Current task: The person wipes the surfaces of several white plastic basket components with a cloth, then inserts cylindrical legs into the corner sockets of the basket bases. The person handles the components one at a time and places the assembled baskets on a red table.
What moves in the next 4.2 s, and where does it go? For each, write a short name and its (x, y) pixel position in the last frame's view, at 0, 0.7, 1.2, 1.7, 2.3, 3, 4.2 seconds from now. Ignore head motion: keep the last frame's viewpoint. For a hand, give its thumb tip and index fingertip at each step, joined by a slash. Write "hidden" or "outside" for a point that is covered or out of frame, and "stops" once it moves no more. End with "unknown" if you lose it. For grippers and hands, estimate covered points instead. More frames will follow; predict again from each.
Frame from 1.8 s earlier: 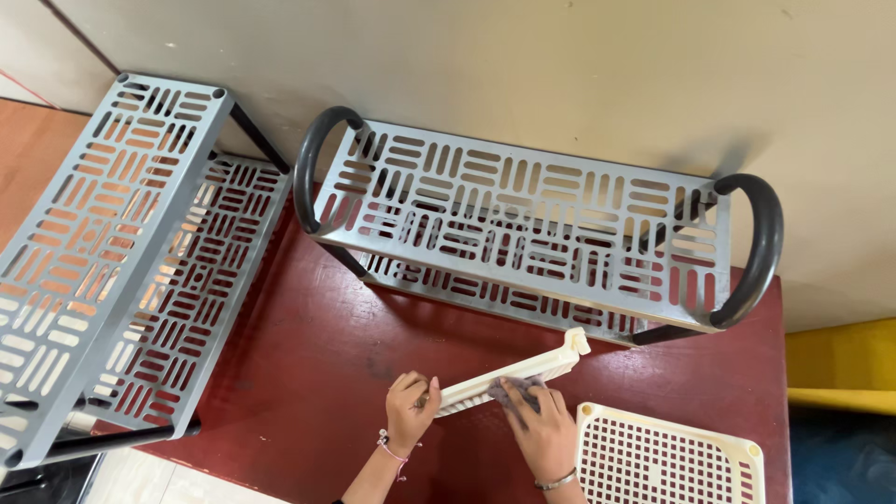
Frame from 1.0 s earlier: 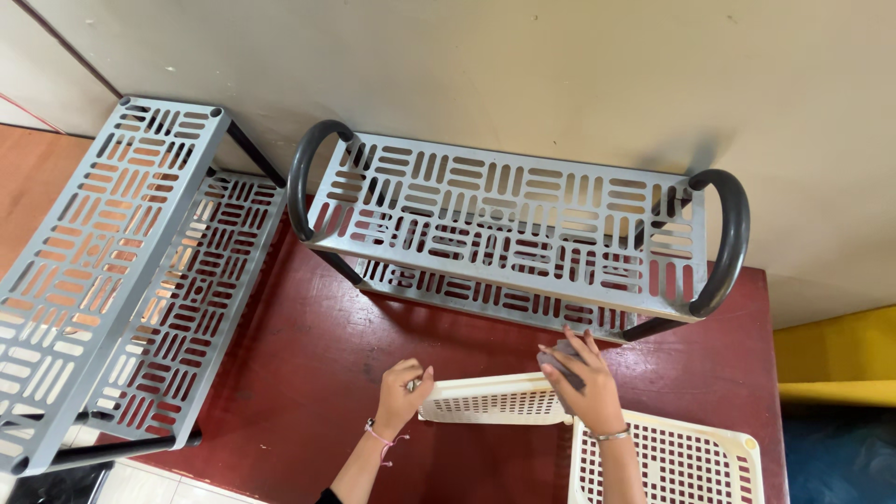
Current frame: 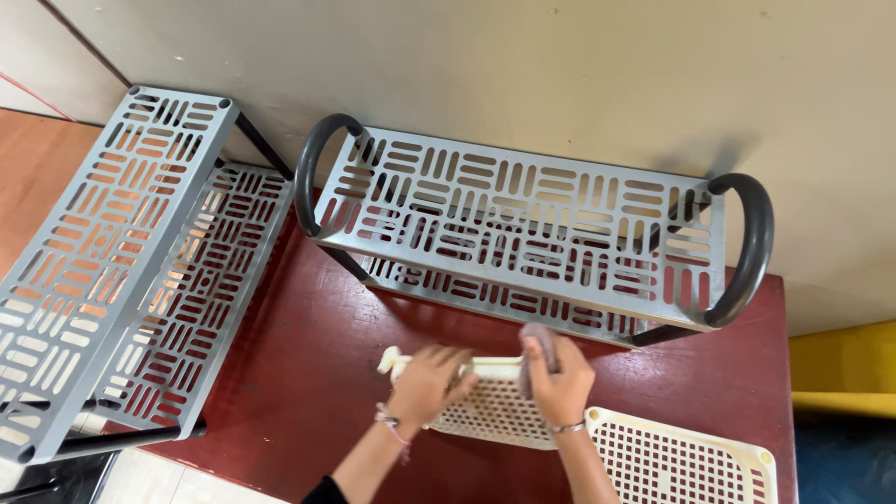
mauve cleaning cloth: (536, 356) (526, 364) (597, 379) (527, 360) (539, 384) (545, 384) (532, 358)
white perforated plastic basket: (479, 399) (490, 374) (489, 383) (472, 376) (475, 361) stops
left hand: (475, 371)/(464, 357) (446, 361)/(465, 353) (460, 353)/(450, 359) (482, 347)/(470, 348) (493, 332)/(481, 346) (494, 333)/(484, 342) (471, 346)/(452, 330)
right hand: (534, 338)/(537, 340) (504, 365)/(532, 346) (615, 373)/(606, 358) (513, 353)/(536, 340) (530, 382)/(558, 365) (532, 383)/(552, 364) (521, 358)/(550, 342)

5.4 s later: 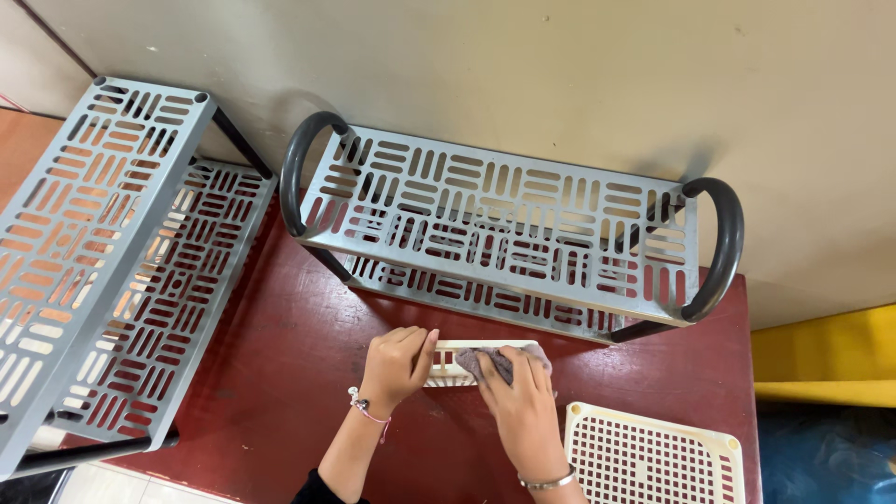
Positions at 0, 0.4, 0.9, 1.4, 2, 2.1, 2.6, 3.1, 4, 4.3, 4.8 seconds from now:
mauve cleaning cloth: (493, 364) (492, 375) (475, 388) (468, 392) (505, 409) (506, 388) (510, 416) (502, 409) (486, 408) (489, 422) (511, 400)
white perforated plastic basket: (465, 363) (468, 366) (482, 374) (481, 371) (482, 372) (482, 374) (492, 386) (488, 381) (484, 380) (480, 376) (481, 395)
left hand: (433, 331)/(421, 351) (434, 337)/(422, 357) (444, 344)/(430, 362) (447, 345)/(436, 360) (445, 344)/(435, 361) (446, 346)/(435, 364) (454, 351)/(442, 368) (455, 347)/(441, 361) (444, 346)/(431, 364) (440, 345)/(428, 364) (451, 371)/(433, 390)
right hand: (482, 382)/(485, 358) (471, 389)/(475, 362) (463, 403)/(471, 375) (454, 401)/(465, 382) (495, 429)/(506, 400) (499, 398)/(509, 375) (502, 421)/(513, 400) (491, 417)/(505, 394) (472, 420)/(480, 395) (483, 432)/(487, 407) (506, 405)/(522, 379)

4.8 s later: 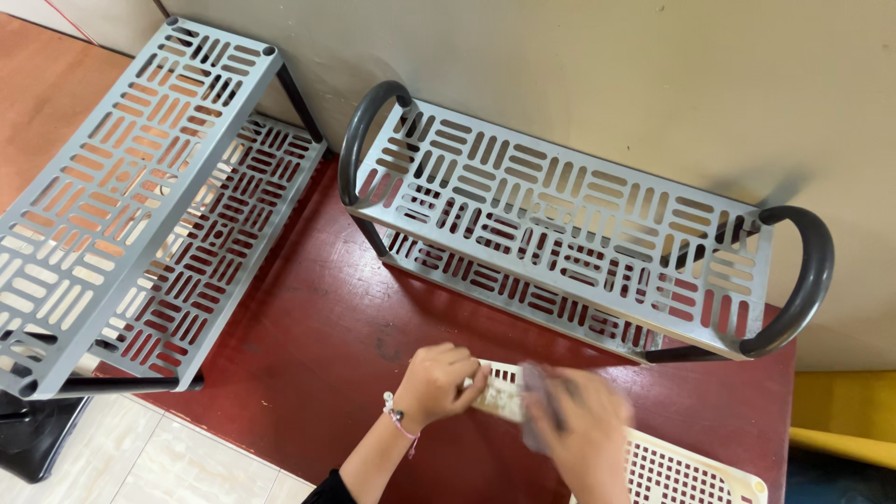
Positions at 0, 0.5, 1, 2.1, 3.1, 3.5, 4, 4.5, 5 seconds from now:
mauve cleaning cloth: (540, 406) (444, 445) (465, 376) (444, 414) (487, 392) (441, 409) (532, 416) (552, 397) (552, 397)
white perforated plastic basket: (511, 396) (473, 386) (465, 397) (460, 396) (447, 404) (435, 403) (409, 390) (432, 386) (432, 386)
left hand: (484, 366)/(462, 381) (422, 375)/(421, 367) (403, 361)/(404, 352) (400, 361)/(406, 349) (393, 365)/(407, 349) (387, 355)/(406, 343) (374, 331)/(394, 321) (462, 417)/(487, 397) outside/(571, 490)
right hand: (535, 410)/(554, 387) (430, 460)/(446, 464) (443, 387)/(476, 354) (449, 428)/(429, 401) (481, 412)/(490, 378) (427, 422)/(436, 396) (514, 417)/(558, 412) (504, 465)/(544, 460) outside

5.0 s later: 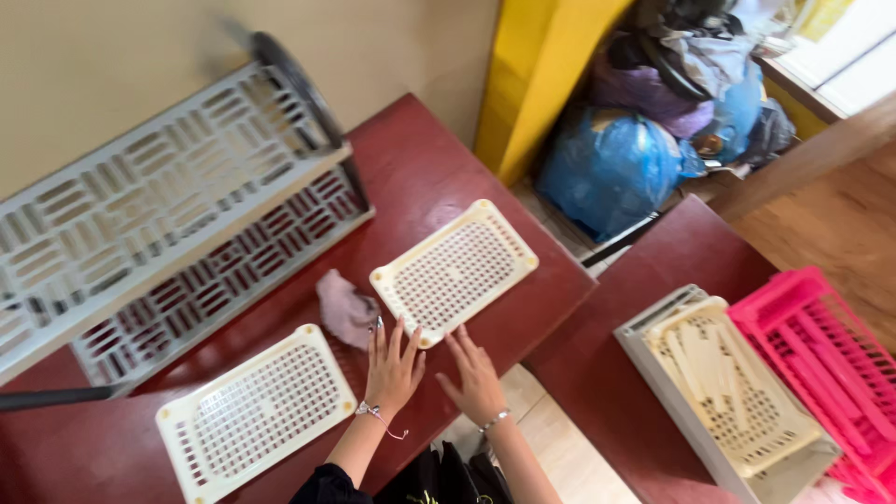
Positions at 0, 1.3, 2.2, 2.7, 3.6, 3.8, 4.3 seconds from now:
mauve cleaning cloth: (346, 309) (346, 309) (346, 309) (346, 309) (340, 306) (331, 309) (260, 342)
white perforated plastic basket: (731, 388) (696, 352) (529, 315) (478, 292) (423, 255) (428, 249) (381, 307)
bunch of white cylindrical legs: (707, 368) (672, 336) (496, 320) (451, 298) (447, 275) stops
left hand: (422, 355)/(417, 327) (575, 337)/(575, 319) (433, 317)/(423, 292) (384, 320)/(398, 308) (373, 338)/(366, 310) (356, 342)/(352, 318) (272, 350)/(254, 352)
right hand: (440, 376)/(451, 334) (659, 389)/(673, 392) (549, 368)/(546, 360) (499, 303)/(496, 286) (470, 262)/(478, 239) (476, 265)/(487, 245) (425, 331)/(418, 327)

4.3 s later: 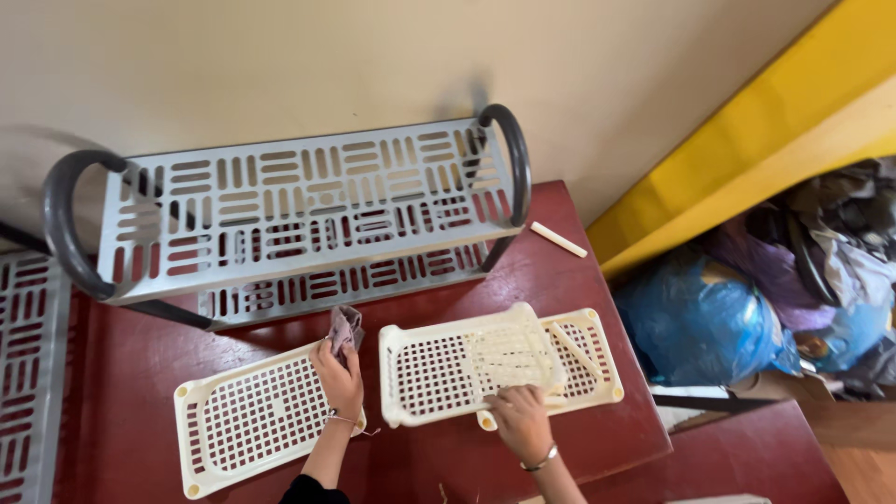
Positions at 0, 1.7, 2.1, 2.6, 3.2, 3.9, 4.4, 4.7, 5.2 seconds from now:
mauve cleaning cloth: (344, 333) (419, 347) (420, 343) (392, 366) (344, 400) (356, 389) (370, 388) (380, 376) (406, 378)
white perforated plastic basket: (470, 365) (451, 357) (451, 357) (416, 371) (387, 389) (380, 392) (379, 393) (374, 391) (371, 394)
left hand: (350, 345)/(334, 338) (431, 394)/(429, 378) (435, 386)/(433, 370) (417, 410)/(412, 397) (373, 426)/(353, 390) (389, 409)/(384, 369) (394, 395)/(385, 364) (385, 408)/(395, 363) (410, 402)/(422, 368)
right hand: (493, 407)/(489, 400) (585, 237)/(602, 212) (528, 290)/(537, 275) (473, 334)/(475, 323) (453, 357)/(440, 329) (456, 363)/(432, 334) (456, 367)/(432, 337) (454, 372)/(434, 339) (449, 370)/(430, 336)

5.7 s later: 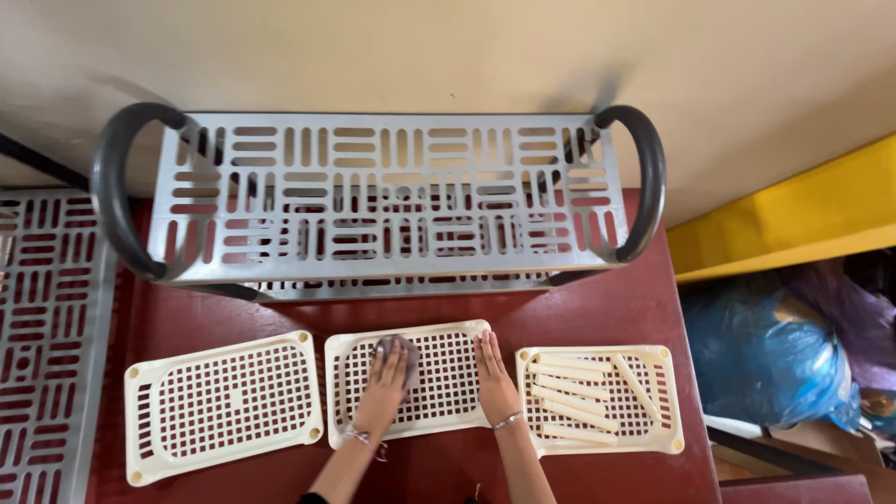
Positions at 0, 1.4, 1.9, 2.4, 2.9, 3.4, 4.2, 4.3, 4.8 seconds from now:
mauve cleaning cloth: (395, 360) (365, 355) (425, 363) (359, 356) (395, 393) (378, 370) (445, 357) (438, 356) (362, 342)
left hand: (395, 385)/(408, 348) (369, 372)/(380, 337) (419, 388)/(438, 357) (370, 377)/(367, 344) (405, 418)/(408, 391) (371, 402)/(390, 367) (453, 388)/(460, 371) (449, 383)/(455, 366) (363, 366)/(376, 339)
right hand: (498, 373)/(479, 337) (496, 372)/(479, 336) (450, 383)/(465, 340) (441, 409)/(466, 341) (442, 407)/(467, 337) (446, 405)/(470, 337) (457, 397)/(472, 334) (454, 400)/(474, 335) (449, 402)/(471, 336)

